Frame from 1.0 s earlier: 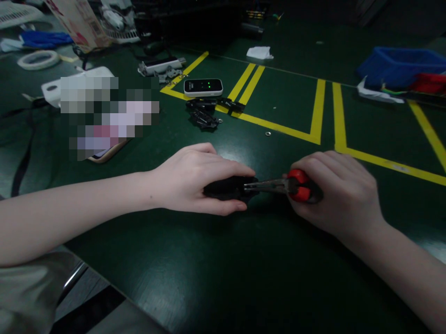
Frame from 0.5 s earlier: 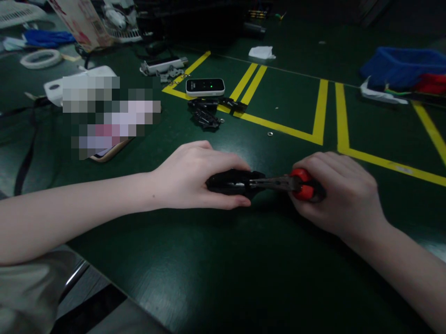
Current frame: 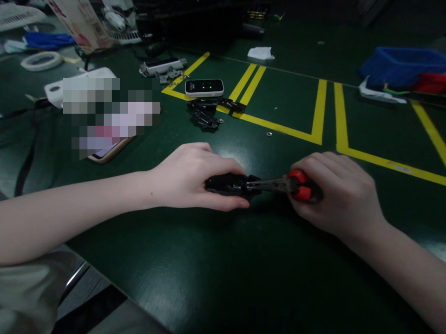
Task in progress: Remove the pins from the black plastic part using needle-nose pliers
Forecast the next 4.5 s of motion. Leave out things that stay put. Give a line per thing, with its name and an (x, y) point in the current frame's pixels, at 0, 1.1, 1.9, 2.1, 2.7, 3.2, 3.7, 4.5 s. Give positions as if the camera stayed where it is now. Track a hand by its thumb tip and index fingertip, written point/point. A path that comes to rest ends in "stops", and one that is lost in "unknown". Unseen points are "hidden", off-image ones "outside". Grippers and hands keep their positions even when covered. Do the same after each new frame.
red-handled needle-nose pliers: (293, 186) (295, 182) (290, 184) (287, 186) (283, 189) (283, 189) (285, 188) (287, 187)
black plastic part: (232, 186) (231, 173) (240, 175) (241, 177) (236, 182) stops
left hand: (248, 202)/(244, 181) (247, 193)/(248, 165) (252, 211)/(260, 145) (250, 210)/(262, 144) (246, 214)/(253, 162) (245, 213)/(259, 158) (248, 211)/(252, 159) (258, 213)/(249, 160)

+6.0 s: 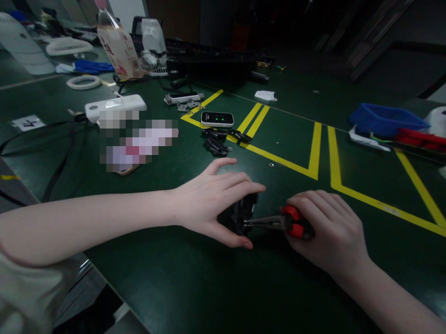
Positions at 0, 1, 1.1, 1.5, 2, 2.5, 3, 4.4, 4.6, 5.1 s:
red-handled needle-nose pliers: (286, 222) (288, 219) (289, 219) (293, 217) (295, 214) (298, 216) (301, 210) (295, 212) stops
black plastic part: (240, 212) (245, 206) (245, 207) (249, 199) (252, 198) (258, 205) (257, 201) (245, 191) (245, 194) (248, 199)
left hand: (250, 247)/(265, 190) (252, 241)/(264, 185) (251, 241)/(263, 188) (247, 218)/(265, 174) (249, 212)/(263, 174) (252, 218)/(270, 177) (260, 210)/(274, 189) (263, 187)/(268, 206) (260, 183)/(264, 166) (260, 231)/(265, 161)

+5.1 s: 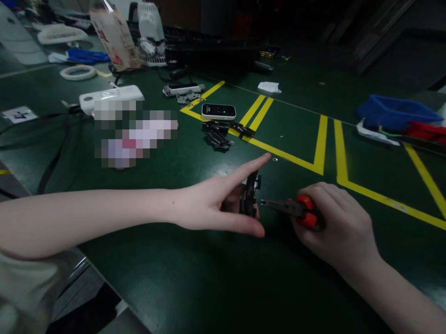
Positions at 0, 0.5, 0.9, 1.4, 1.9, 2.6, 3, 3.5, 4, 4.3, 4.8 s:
red-handled needle-nose pliers: (298, 209) (298, 211) (296, 211) (298, 210) (297, 207) (327, 193) (329, 192) (332, 185) (328, 185) (328, 187) (326, 184)
black plastic part: (251, 195) (248, 204) (249, 206) (247, 208) (250, 214) (271, 229) (266, 218) (260, 228) (257, 224) stops
left hand: (264, 228)/(270, 154) (268, 227)/(263, 214) (261, 230)/(271, 202) (263, 217)/(271, 194) (264, 193)/(275, 185) (256, 220)/(261, 219) (265, 206)/(259, 206) (269, 214)/(269, 211) (252, 171)/(279, 166) (221, 157)/(263, 147) (268, 216)/(247, 204)
right hand: (294, 206)/(294, 202) (293, 208)/(292, 203) (292, 207)/(293, 203) (294, 205)/(296, 201) (285, 206)/(292, 194) (304, 190)/(314, 188) (310, 191)/(313, 191) (308, 191)/(321, 184) (307, 192)/(320, 185) stops

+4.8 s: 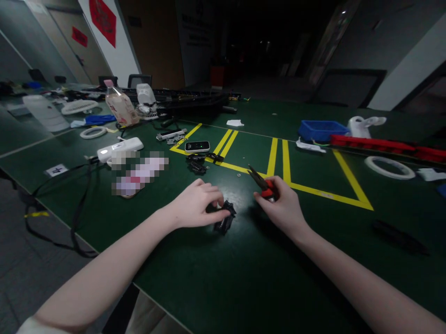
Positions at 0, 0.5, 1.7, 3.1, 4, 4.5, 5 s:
red-handled needle-nose pliers: (265, 186) (261, 195) (283, 239) (285, 238) (313, 233) (282, 253) (280, 255)
black plastic part: (224, 217) (231, 222) (242, 243) (240, 234) (223, 259) (228, 250) (229, 252)
thin metal pin: hidden hidden hidden (257, 236) (296, 229) (253, 257) (252, 259)
left hand: (229, 212)/(220, 209) (236, 228)/(235, 215) (259, 254)/(244, 241) (253, 249)/(263, 229) (226, 276)/(247, 262) (237, 272)/(253, 253) (236, 271)/(253, 256)
right hand: (255, 192)/(262, 189) (254, 198)/(256, 189) (274, 247)/(281, 231) (274, 239)/(287, 241) (305, 245)/(299, 240) (275, 259)/(280, 255) (270, 259)/(280, 256)

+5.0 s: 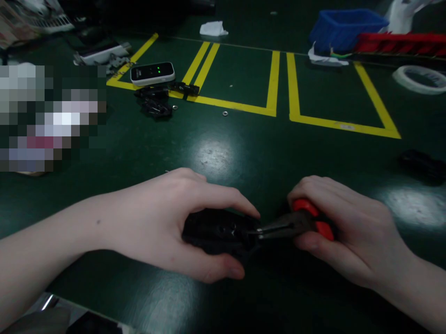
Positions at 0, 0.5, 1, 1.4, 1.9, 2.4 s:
right hand: (290, 237)/(297, 219) (290, 238)/(296, 219) (294, 240)/(299, 217) (289, 237)/(297, 218) (298, 242)/(298, 217) (300, 236)/(300, 215)

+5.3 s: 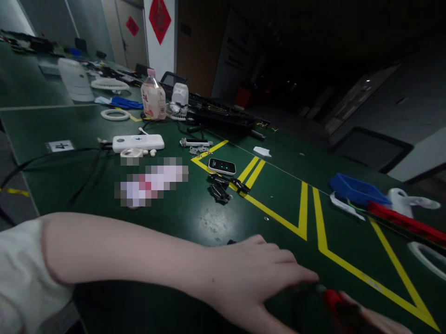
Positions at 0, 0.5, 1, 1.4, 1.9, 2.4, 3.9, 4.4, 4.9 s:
red-handled needle-nose pliers: hidden (352, 308) (312, 287) (292, 276) (290, 287) (283, 290) stops
black plastic part: (232, 243) (232, 243) (232, 243) (240, 261) (237, 261) (235, 263) stops
left hand: outside/(315, 278) outside/(359, 306) (278, 282)/(283, 253) (240, 280)/(247, 250) (242, 272)/(230, 257) (244, 275)/(228, 258) (242, 286)/(254, 259) (243, 287)/(253, 256) (243, 289)/(243, 262)

